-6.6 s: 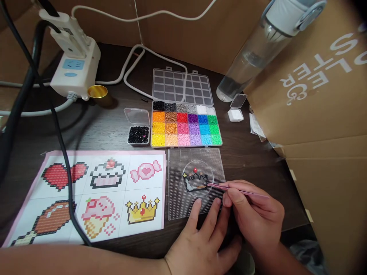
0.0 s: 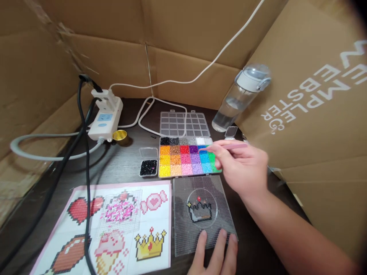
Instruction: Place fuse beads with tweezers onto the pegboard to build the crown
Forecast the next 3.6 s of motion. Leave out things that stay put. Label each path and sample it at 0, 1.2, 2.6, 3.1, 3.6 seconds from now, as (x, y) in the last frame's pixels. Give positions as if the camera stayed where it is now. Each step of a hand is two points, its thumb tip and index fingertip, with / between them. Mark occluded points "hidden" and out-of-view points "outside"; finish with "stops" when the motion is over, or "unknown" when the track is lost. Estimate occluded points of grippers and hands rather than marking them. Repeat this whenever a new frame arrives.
pink tweezers: (222, 147) (244, 222) (204, 143) (206, 150) (208, 151)
right hand: (214, 146)/(211, 152) (238, 222)/(232, 217) (195, 143)/(193, 145) (199, 149)/(196, 153) (198, 151)/(197, 154)

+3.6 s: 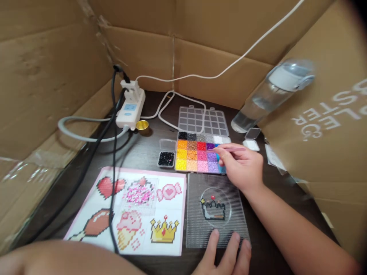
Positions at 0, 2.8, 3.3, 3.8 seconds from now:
pink tweezers: (228, 149) (226, 153) (226, 154) (237, 153)
right hand: (218, 148)/(216, 151) (219, 153)/(216, 155) (218, 153)/(216, 156) (227, 151)/(224, 156)

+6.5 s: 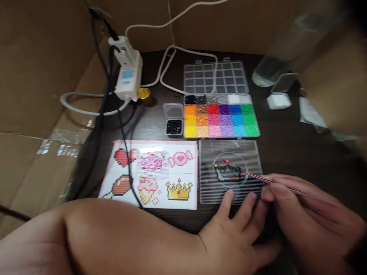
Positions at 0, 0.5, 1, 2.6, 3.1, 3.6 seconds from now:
pink tweezers: (284, 189) (281, 187) (278, 185) (242, 107) (242, 107) (238, 116)

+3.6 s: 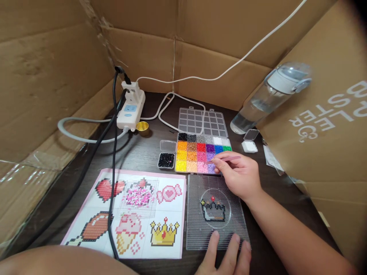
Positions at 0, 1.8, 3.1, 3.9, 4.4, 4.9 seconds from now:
pink tweezers: (224, 160) (218, 156) (217, 153) (220, 153) (217, 152) (219, 154)
right hand: (214, 159)/(213, 165) (207, 155)/(205, 159) (208, 153)/(208, 152) (211, 151)/(210, 152) stops

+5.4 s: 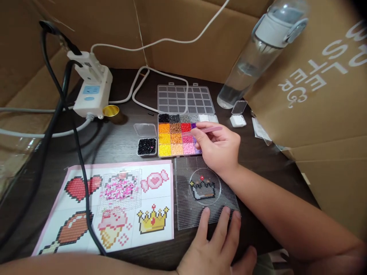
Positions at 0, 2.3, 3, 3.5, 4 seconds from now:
pink tweezers: (204, 131) (200, 132) (249, 200) stops
left hand: (246, 260)/(261, 247) (249, 247)/(239, 222) (252, 274)/(257, 250) outside/(258, 248) outside/(257, 248)
right hand: (193, 130)/(194, 128) (190, 131)/(191, 133) (245, 201)/(242, 195) (241, 200)/(238, 195) (240, 199)/(237, 194)

